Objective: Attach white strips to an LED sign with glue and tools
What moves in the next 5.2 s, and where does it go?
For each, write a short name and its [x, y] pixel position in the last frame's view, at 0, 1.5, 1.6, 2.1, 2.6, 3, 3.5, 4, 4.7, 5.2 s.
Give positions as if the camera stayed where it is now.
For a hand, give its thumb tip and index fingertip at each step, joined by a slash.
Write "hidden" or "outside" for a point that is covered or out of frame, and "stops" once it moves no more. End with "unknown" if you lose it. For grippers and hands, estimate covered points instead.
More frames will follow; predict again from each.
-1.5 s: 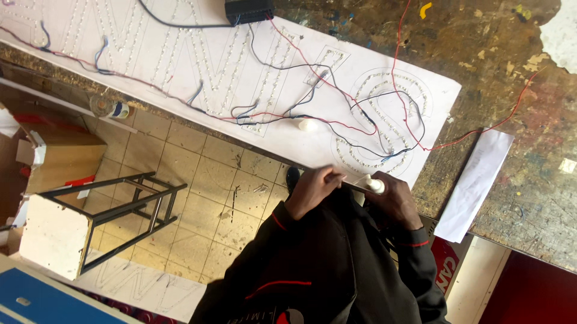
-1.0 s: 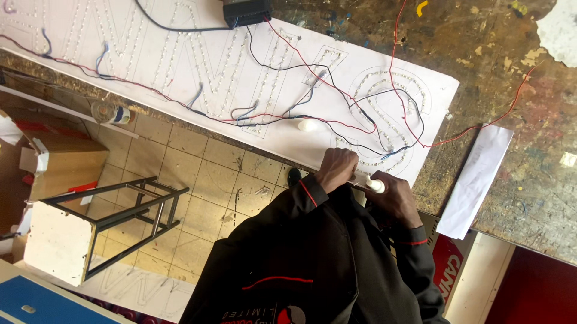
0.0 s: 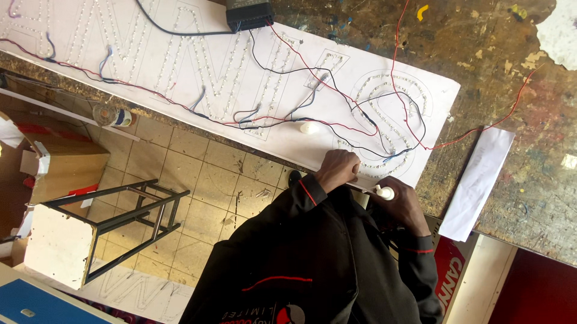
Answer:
small white spray bottle with long nozzle: [386, 193] [389, 194] [387, 193] [381, 184] [378, 174] [347, 159] [326, 143] [384, 170] [359, 145] [341, 125]
left hand: [356, 180]/[353, 176] [353, 183]/[350, 183] [352, 185]/[349, 183] [355, 192]/[344, 185] [356, 183]/[362, 193] [351, 189]/[358, 195] [348, 182]/[353, 188] [368, 191]/[366, 200] [324, 149]/[307, 139] [324, 125]/[317, 112]
right hand: [368, 196]/[377, 189] [372, 195]/[381, 191] [371, 195]/[379, 190] [360, 189]/[377, 183] [353, 187]/[371, 176] [334, 154]/[350, 168] [313, 137]/[321, 150] [373, 169]/[378, 171] [348, 154]/[364, 143] [329, 129]/[337, 109]

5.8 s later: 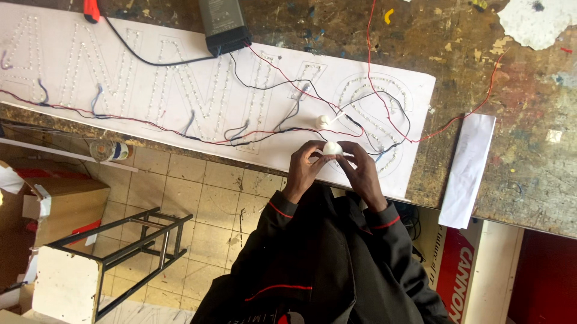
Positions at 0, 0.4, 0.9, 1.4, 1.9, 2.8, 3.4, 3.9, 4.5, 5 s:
white glue bottle with pointed tip: [332, 149] [381, 162] [404, 171] [410, 170] [416, 172] [419, 172] [416, 170] [410, 168] [386, 170] [375, 171]
left hand: [333, 153]/[329, 142] [370, 169]/[364, 167] [377, 196]/[374, 185] [388, 192]/[386, 194] [393, 195]/[393, 189] [406, 195]/[401, 196] [388, 187]/[387, 198] [389, 188]/[388, 195] stops
right hand: [336, 156]/[340, 142] [389, 165]/[387, 158] [404, 168]/[400, 164] [415, 165]/[409, 162] [416, 169]/[414, 165] [419, 167]/[416, 164] [417, 164]/[414, 162] [410, 163]/[407, 160] [378, 174]/[383, 163] [370, 176]/[374, 167]

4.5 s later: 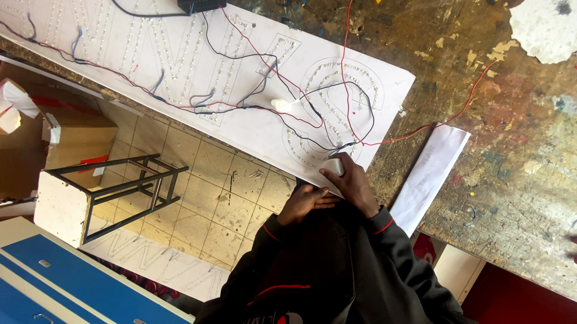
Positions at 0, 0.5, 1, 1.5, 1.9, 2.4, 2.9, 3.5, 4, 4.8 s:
small white spray bottle with long nozzle: [280, 105] [280, 105] [280, 105] [280, 105] [280, 105] [280, 105] [280, 105] [280, 105] [278, 142] [328, 173]
white glue bottle with pointed tip: [333, 167] [323, 166] [323, 168] [334, 172] [360, 183] [365, 185] [329, 155] [318, 139] [327, 116] [327, 116]
left hand: [330, 187]/[334, 190] [329, 187]/[333, 190] [331, 187]/[333, 187] [329, 187]/[332, 190] [328, 187]/[332, 190] [327, 188]/[330, 185] [332, 186]/[337, 184] [332, 188]/[336, 192] [332, 187]/[338, 191] [315, 188]/[308, 194]
right hand: [321, 171]/[332, 160] [313, 170]/[323, 162] [315, 173]/[324, 162] [326, 178]/[334, 168] [345, 188]/[357, 181] [354, 192]/[362, 180] [317, 164]/[328, 153] [301, 135]/[309, 124] [269, 152]/[268, 133] [317, 175]/[332, 194]

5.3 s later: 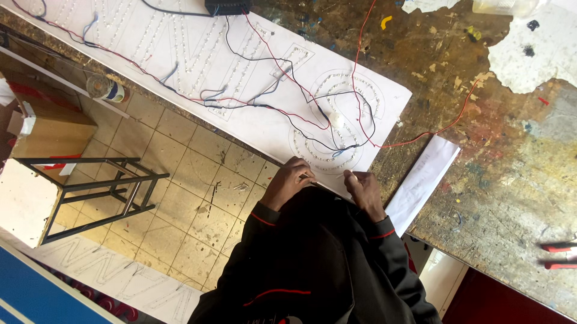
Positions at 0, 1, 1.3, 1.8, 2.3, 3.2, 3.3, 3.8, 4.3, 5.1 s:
small white spray bottle with long nozzle: [349, 176] [301, 140] [280, 129] stops
left hand: [315, 180]/[312, 178] [301, 177]/[297, 173] [287, 168]/[286, 168] [290, 173]/[292, 171] [315, 187]/[315, 184] [316, 187]/[315, 187] [317, 185]/[316, 186] [316, 185]/[315, 186] [314, 180]/[312, 181] [312, 180]/[311, 178]
right hand: [345, 173]/[351, 192] [289, 149]/[291, 141] [276, 142]/[284, 123] [313, 191]/[319, 182] [345, 204]/[348, 198] [326, 192]/[327, 191] [323, 191]/[326, 193] [323, 189]/[326, 190] [326, 193]/[327, 189] [320, 188]/[319, 189]

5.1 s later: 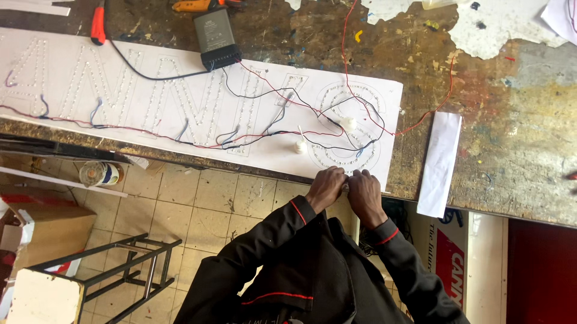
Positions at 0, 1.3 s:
left hand: [343, 184]/[342, 182] [313, 178]/[310, 179]
right hand: [353, 188]/[353, 190] [333, 183]/[332, 187]

